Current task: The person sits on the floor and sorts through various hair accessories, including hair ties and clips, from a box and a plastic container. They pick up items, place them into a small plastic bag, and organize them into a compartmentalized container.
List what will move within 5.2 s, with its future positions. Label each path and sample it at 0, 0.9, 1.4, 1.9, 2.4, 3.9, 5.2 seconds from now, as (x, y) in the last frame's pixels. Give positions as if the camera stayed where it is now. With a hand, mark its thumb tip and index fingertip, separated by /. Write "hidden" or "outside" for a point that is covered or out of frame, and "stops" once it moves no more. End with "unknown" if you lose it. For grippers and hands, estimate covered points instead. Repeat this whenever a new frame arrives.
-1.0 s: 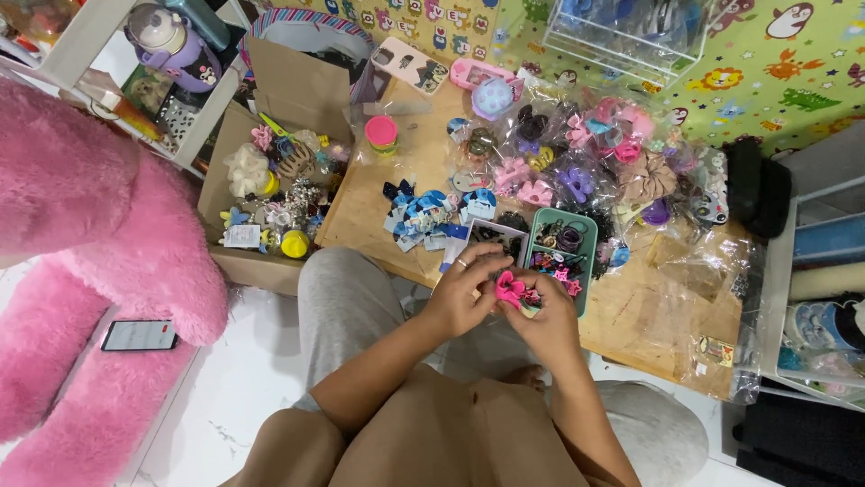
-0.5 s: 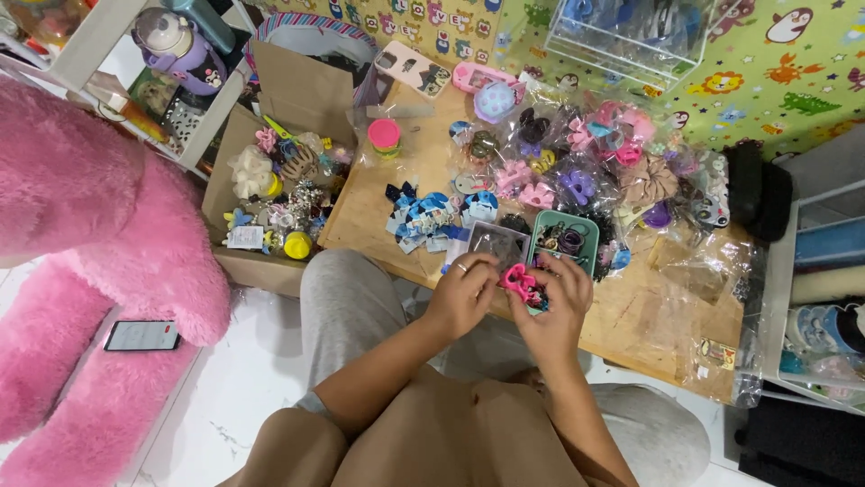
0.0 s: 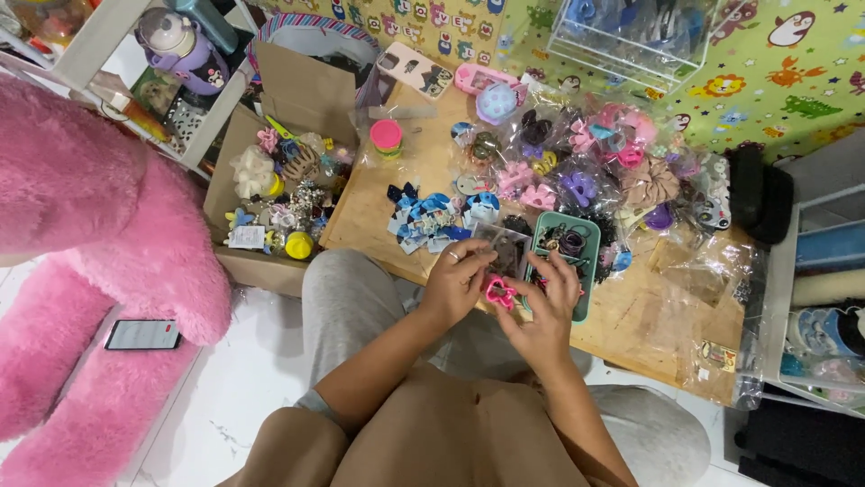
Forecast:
hot pink flower hair claw clip: (500, 292) (518, 313) (506, 294) (523, 287) (525, 293) (525, 291) (514, 279)
left hand: (480, 266)/(496, 258) (482, 274)/(491, 244) (499, 291)/(502, 261) (502, 291)/(517, 268) (489, 293)/(511, 260) (499, 297)/(522, 272) (494, 292)/(516, 274)
right hand: (496, 297)/(505, 281) (527, 324)/(527, 295) (504, 304)/(513, 289) (513, 299)/(531, 272) (516, 301)/(529, 277) (507, 297)/(524, 276) (509, 292)/(519, 272)

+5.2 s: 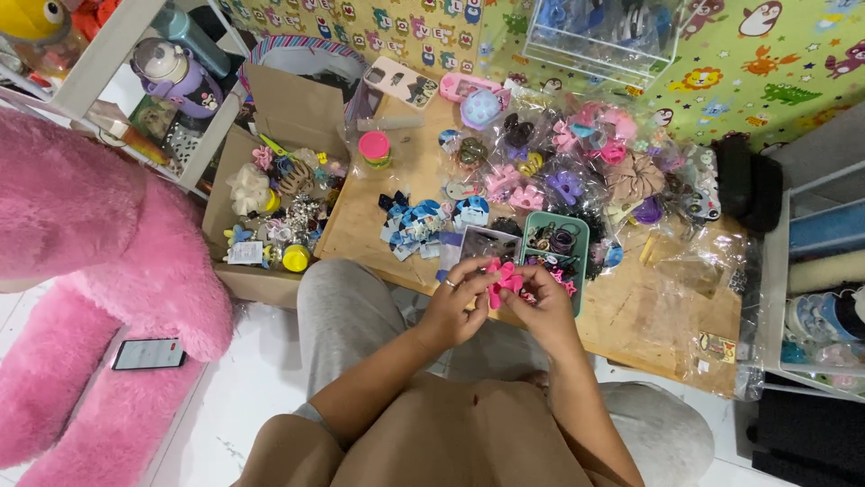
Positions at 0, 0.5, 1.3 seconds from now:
left hand: (484, 293)/(503, 274) (492, 298)/(502, 276) (495, 265)/(495, 254)

